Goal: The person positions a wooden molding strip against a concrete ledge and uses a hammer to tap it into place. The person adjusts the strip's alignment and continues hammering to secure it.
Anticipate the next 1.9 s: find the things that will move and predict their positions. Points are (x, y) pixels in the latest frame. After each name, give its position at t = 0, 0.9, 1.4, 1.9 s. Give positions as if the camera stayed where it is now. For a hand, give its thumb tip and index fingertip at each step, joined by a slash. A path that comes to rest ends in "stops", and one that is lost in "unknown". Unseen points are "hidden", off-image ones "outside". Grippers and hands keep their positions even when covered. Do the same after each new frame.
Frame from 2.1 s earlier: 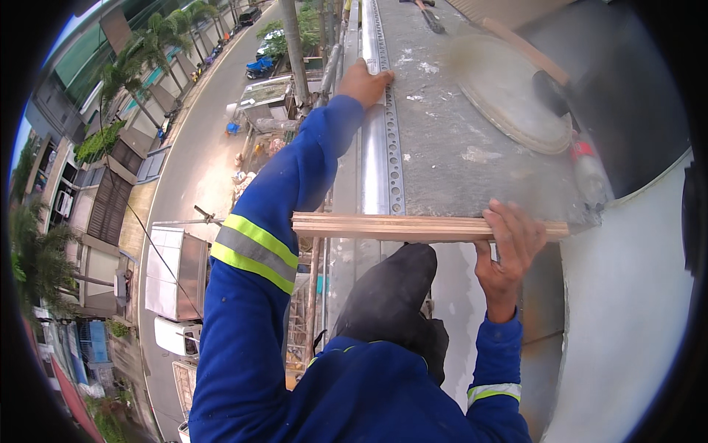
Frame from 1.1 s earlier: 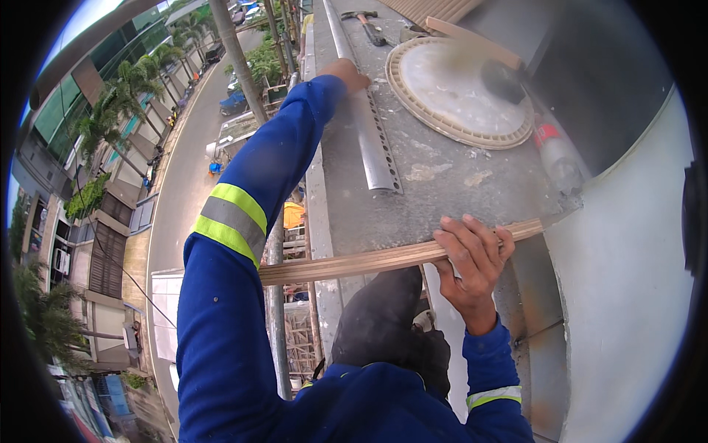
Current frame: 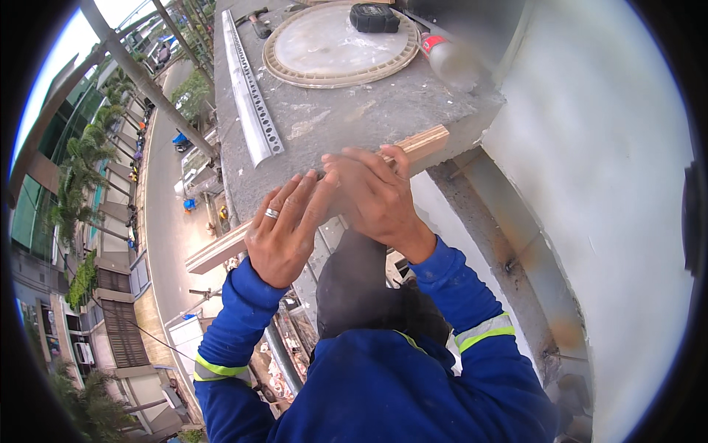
right hand: (342, 188)/(329, 166) (445, 346)/(443, 344) (432, 335)/(436, 321) (425, 325)/(427, 312)

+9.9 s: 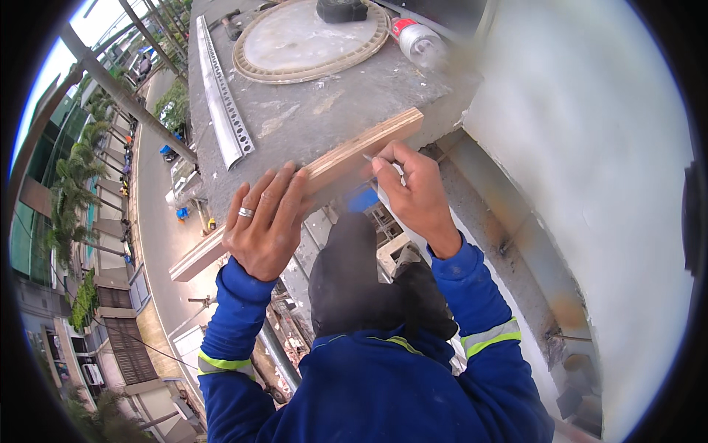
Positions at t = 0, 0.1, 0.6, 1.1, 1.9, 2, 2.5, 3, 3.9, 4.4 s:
wooden molding strip: (292, 190) (291, 191) (291, 194) (294, 201) (365, 256) (367, 254) (365, 255) (312, 219) (293, 187) (292, 185)
claw hammer: (229, 23) (229, 23) (229, 23) (229, 23) (230, 25) (232, 24) (228, 15) (282, 32) (503, 187) (435, 259)
left hand: (294, 199)/(301, 172) (296, 195)/(304, 169) (368, 185)/(393, 150) (374, 177)/(386, 156) (425, 215)/(426, 193) (422, 211)/(424, 189) (422, 209)/(422, 187) (399, 191)/(401, 175) (356, 171)/(386, 156) (359, 160)/(379, 148)
right hand: (374, 163)/(377, 170) (375, 163)/(377, 168) (382, 166)/(386, 164) (437, 95)/(434, 88) (243, 38)/(249, 27) (245, 37)/(250, 28) (229, 16)/(237, 16) outside (436, 225)/(445, 236) (400, 255)/(406, 259)

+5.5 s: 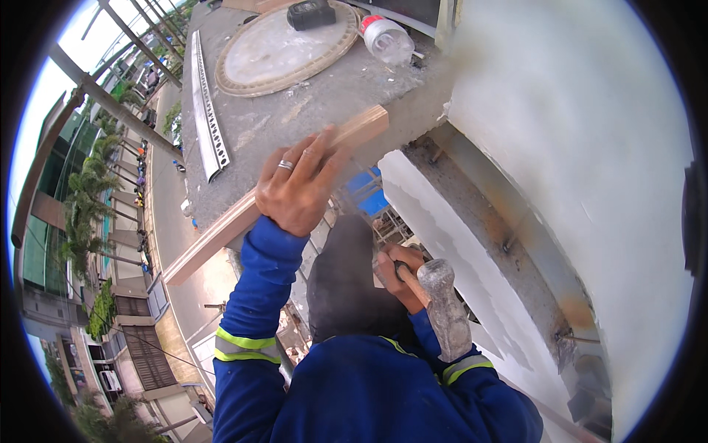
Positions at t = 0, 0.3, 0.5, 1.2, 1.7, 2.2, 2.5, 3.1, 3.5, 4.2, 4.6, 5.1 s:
claw hammer: (423, 291) (421, 267) (417, 266) (429, 285) (399, 242) (410, 254) (408, 241) (445, 282) (433, 286) (416, 239) (412, 244) (434, 288)
left hand: (326, 161)/(341, 148) (328, 160)/(341, 147) (328, 161)/(341, 148) (330, 162)/(340, 147) (332, 163)/(341, 143) (344, 158)/(336, 130) stops
right hand: (374, 260)/(382, 263) (384, 252)/(388, 259) (375, 245)/(381, 256) (379, 251)/(387, 260) (368, 251)/(374, 254) (375, 251)/(384, 263) (373, 242)/(383, 259) (389, 248)/(397, 257) (380, 251)/(391, 260) (380, 241)/(388, 251) (376, 240)/(384, 252) (382, 244)/(390, 252)

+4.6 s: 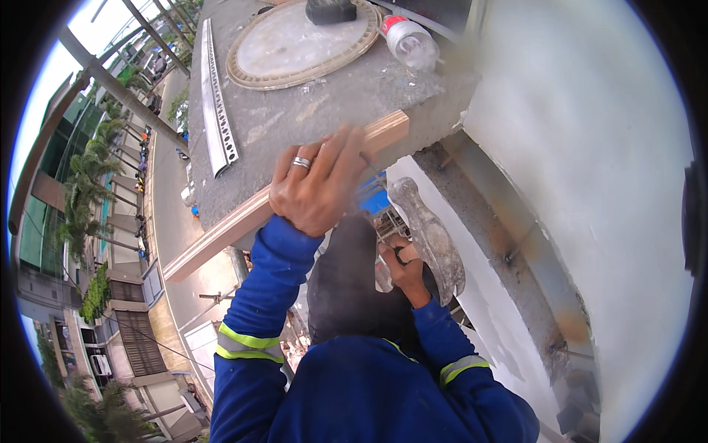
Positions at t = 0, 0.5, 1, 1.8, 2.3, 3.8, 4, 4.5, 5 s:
claw hammer: (417, 250) (438, 296) (440, 301) (421, 259) (416, 243) (410, 233) (440, 277) (435, 277) (437, 255)

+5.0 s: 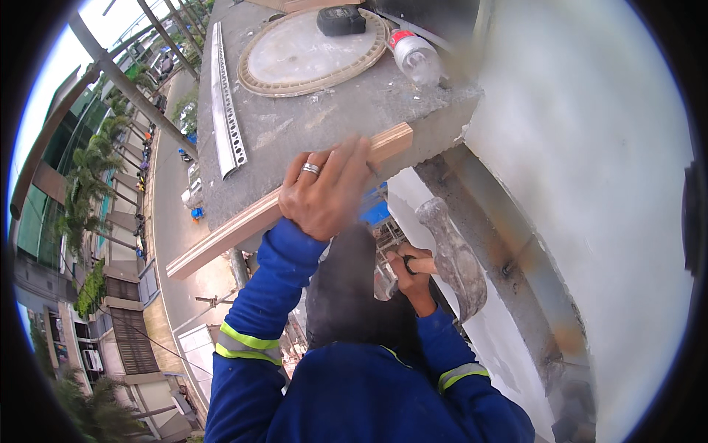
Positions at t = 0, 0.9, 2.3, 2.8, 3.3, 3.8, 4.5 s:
claw hammer: (436, 265) (439, 305) (437, 276) (440, 297) (422, 250) (430, 270) (441, 272)

